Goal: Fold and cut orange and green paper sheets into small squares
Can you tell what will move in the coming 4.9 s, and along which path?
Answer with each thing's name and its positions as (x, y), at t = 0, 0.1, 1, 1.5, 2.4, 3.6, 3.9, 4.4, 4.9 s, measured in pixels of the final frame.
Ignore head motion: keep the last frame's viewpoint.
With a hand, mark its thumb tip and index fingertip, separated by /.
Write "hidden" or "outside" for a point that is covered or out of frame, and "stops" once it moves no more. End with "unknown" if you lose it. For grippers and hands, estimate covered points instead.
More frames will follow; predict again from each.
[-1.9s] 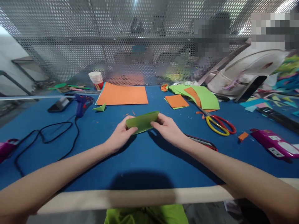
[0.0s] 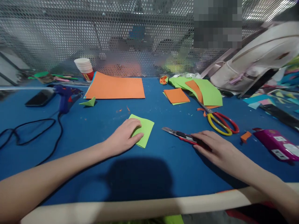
red and black utility knife: (186, 138) (182, 132) (174, 121) (175, 124) (178, 120) (177, 119) (173, 121) (182, 125) (182, 125)
left hand: (143, 134)/(142, 130) (145, 141)/(144, 129) (142, 146)/(144, 130) (139, 128)/(147, 119) (140, 126)/(145, 123) (128, 119)/(127, 118) (122, 127)/(124, 126) (123, 128)/(125, 126) (120, 115)/(122, 116)
right hand: (195, 144)/(188, 137) (192, 137)/(185, 131) (179, 124)/(174, 119) (179, 126)/(173, 120) (182, 123)/(178, 117) (181, 123)/(179, 120) (175, 126)/(173, 120) (148, 135)/(143, 120) (149, 130)/(153, 134)

